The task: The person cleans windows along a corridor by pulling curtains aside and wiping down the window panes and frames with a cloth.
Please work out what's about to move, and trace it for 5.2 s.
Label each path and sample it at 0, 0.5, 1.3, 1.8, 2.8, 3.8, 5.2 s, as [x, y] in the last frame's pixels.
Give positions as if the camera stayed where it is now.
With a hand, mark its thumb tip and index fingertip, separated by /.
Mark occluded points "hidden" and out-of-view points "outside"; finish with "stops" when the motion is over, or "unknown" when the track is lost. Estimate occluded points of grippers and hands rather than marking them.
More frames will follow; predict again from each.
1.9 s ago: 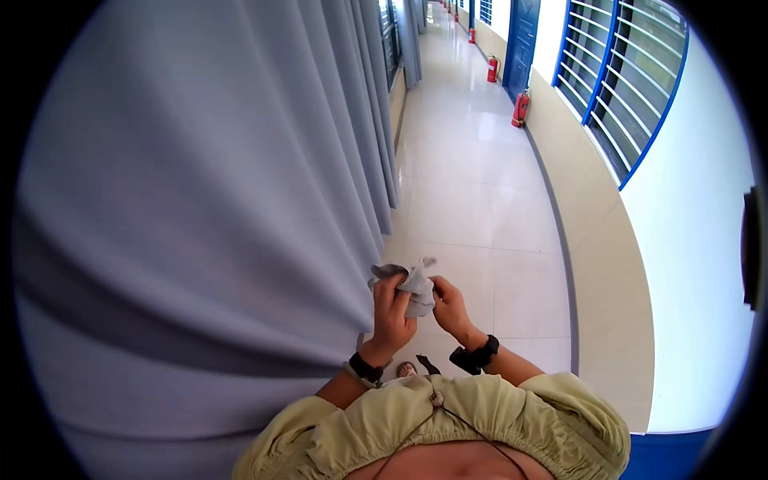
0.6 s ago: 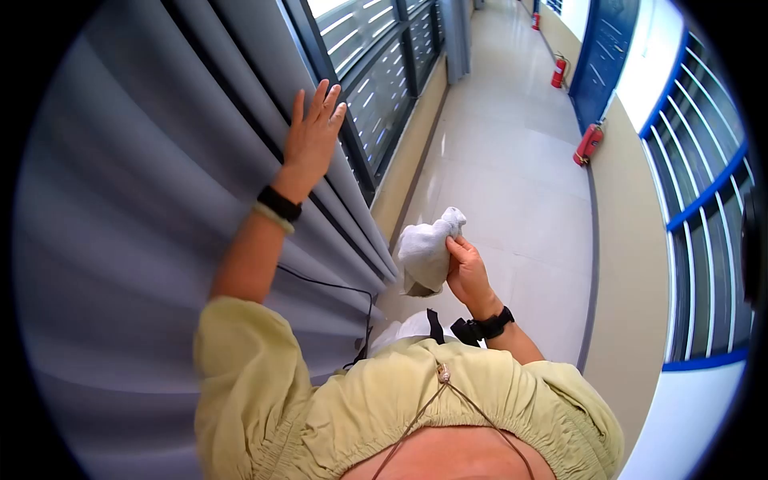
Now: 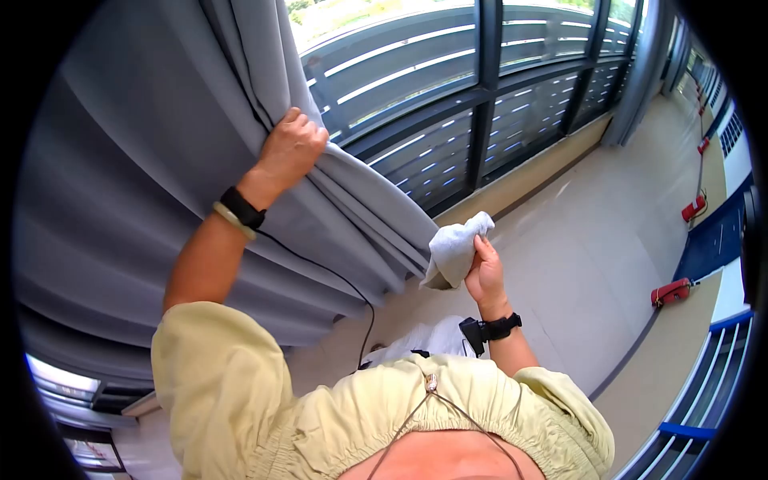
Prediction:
grey cleaning cloth: [454, 252] [305, 272] [337, 250] [278, 277] [171, 245] [120, 227] [95, 270]
grey pleated curtain: [228, 180] [159, 320] [107, 343] [88, 373] stops
left hand: [312, 138]/[310, 144] [76, 323]/[72, 321] [110, 353]/[112, 348] [233, 299]/[222, 254] [190, 262]/[182, 239] [115, 213]/[98, 202] [78, 271]/[65, 255]
right hand: [478, 237]/[469, 224] [326, 248]/[316, 240] [354, 222]/[343, 215] [302, 258]/[282, 260] [168, 245]/[156, 247] [125, 219]/[109, 210] [115, 253]/[96, 251]

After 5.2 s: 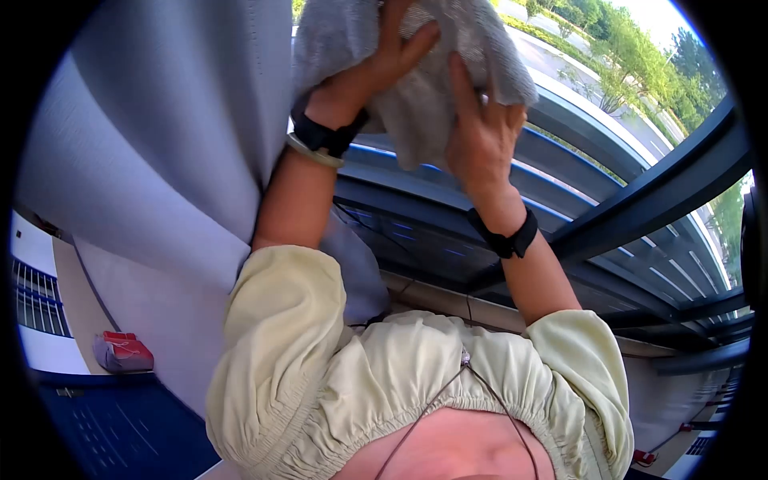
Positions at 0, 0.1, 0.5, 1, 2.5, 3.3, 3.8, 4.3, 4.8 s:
grey cleaning cloth: [422, 84] [334, 72] [239, 104] [272, 137] [576, 217] [569, 215] [555, 226] [526, 212] [553, 228]
left hand: [404, 31]/outside [334, 16]/outside [229, 91]/[200, 77] [285, 117]/[245, 123] [604, 225]/[615, 205] [587, 218]/[608, 206] [567, 236]/[586, 224] [529, 200]/[548, 184] [570, 244]/[581, 223]
right hand: [466, 112]/[456, 59] [382, 93]/[359, 45] [273, 127]/[254, 106] [332, 163]/[309, 141] unknown

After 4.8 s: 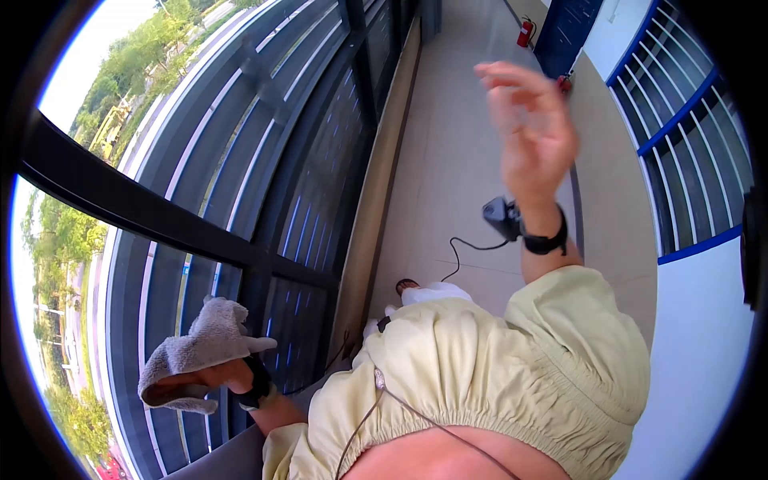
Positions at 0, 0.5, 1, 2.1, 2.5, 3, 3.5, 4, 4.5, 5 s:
grey cleaning cloth: [202, 350] [244, 171] [234, 148] outside [332, 12] [269, 144] [343, 74] [369, 35] [335, 93] [297, 201]
left hand: [213, 316]/[192, 309] [219, 167]/[200, 143] [211, 145]/[168, 159] outside [338, 8]/outside [253, 172]/[226, 186] [341, 78]/[315, 79] [371, 36]/[362, 26] [336, 97]/[325, 81] [294, 221]/[266, 208]
right hand: [495, 116]/[490, 87] [297, 172]/[293, 181] [281, 109]/[270, 114] outside [358, 11]/[349, 9] [321, 97]/[302, 104] [374, 63]/[367, 68] [399, 45]/[394, 48] [381, 89]/[375, 95] [347, 163]/[336, 174]

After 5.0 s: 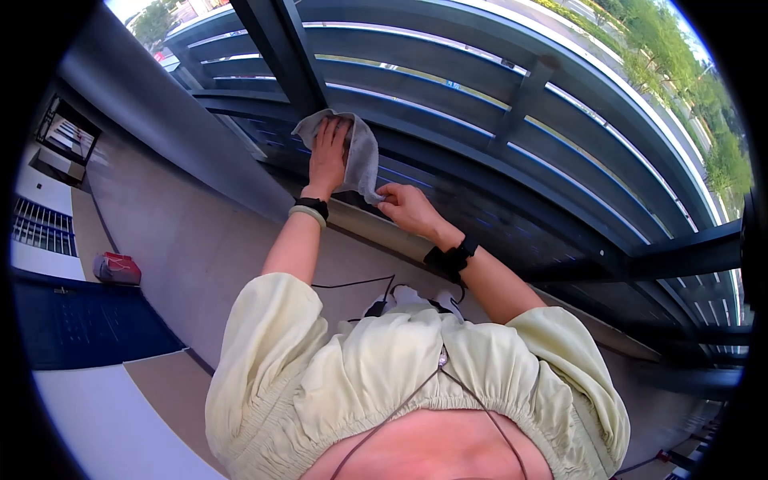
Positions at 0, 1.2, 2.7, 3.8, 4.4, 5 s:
grey cleaning cloth: [348, 150] [668, 344] [735, 316] [716, 291] [686, 299] [737, 326]
left hand: [341, 150]/[347, 120] [671, 326]/[682, 310] unknown
right hand: [384, 208]/[381, 195] [628, 396]/[641, 381] [724, 333]/[736, 330] [713, 302]/[725, 302] [690, 312]/[696, 309] unknown

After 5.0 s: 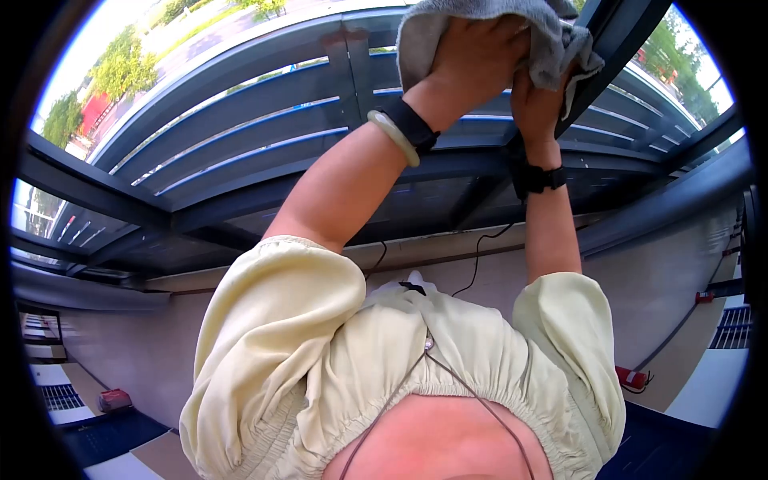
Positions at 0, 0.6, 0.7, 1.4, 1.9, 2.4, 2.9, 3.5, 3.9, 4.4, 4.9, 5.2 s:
grey cleaning cloth: [510, 30] [270, 192] [234, 205] [326, 184] hidden [580, 87] [522, 167] [652, 104] [664, 67] [706, 97] [688, 138] [678, 108]
left hand: [510, 63]/[517, 37] [258, 215]/[256, 197] [220, 223]/[214, 207] [314, 204]/[313, 182] unknown
right hand: [509, 67]/[538, 38] [304, 211]/[293, 183] [259, 225]/[246, 197] [345, 205]/[336, 188] unknown

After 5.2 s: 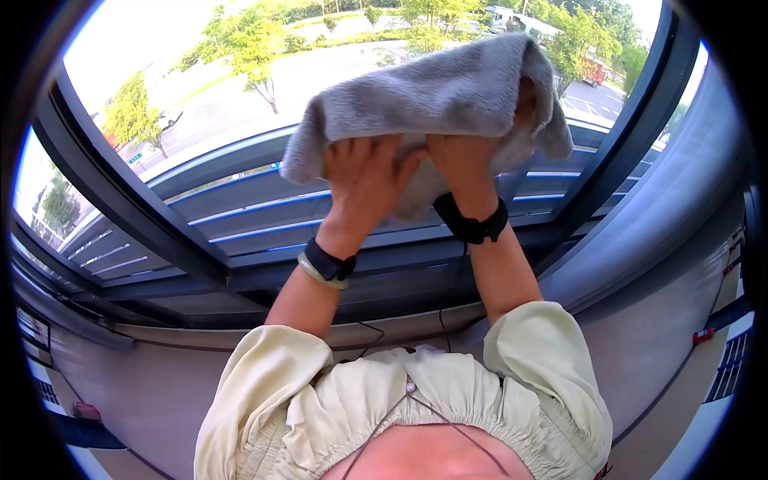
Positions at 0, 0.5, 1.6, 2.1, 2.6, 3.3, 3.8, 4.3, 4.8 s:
grey cleaning cloth: [426, 110] [267, 227] [389, 198] [249, 257] [436, 250] [660, 123] [647, 114] [577, 226] [247, 241]
left hand: [414, 157]/[396, 126] [273, 234]/[254, 217] [368, 217]/[360, 189] [260, 272]/[248, 252] [420, 281]/[413, 260] [643, 152]/[660, 132] [627, 153]/[645, 128] [557, 246]/[574, 229] [248, 260]/[222, 234]
right hand: [418, 116]/[453, 81] [258, 239]/[240, 219] [398, 200]/[411, 172] [249, 266]/[243, 244] [443, 263]/[442, 244] [660, 135]/[676, 114] [616, 122]/[629, 105] [559, 217]/[571, 214] [287, 247]/[270, 228]

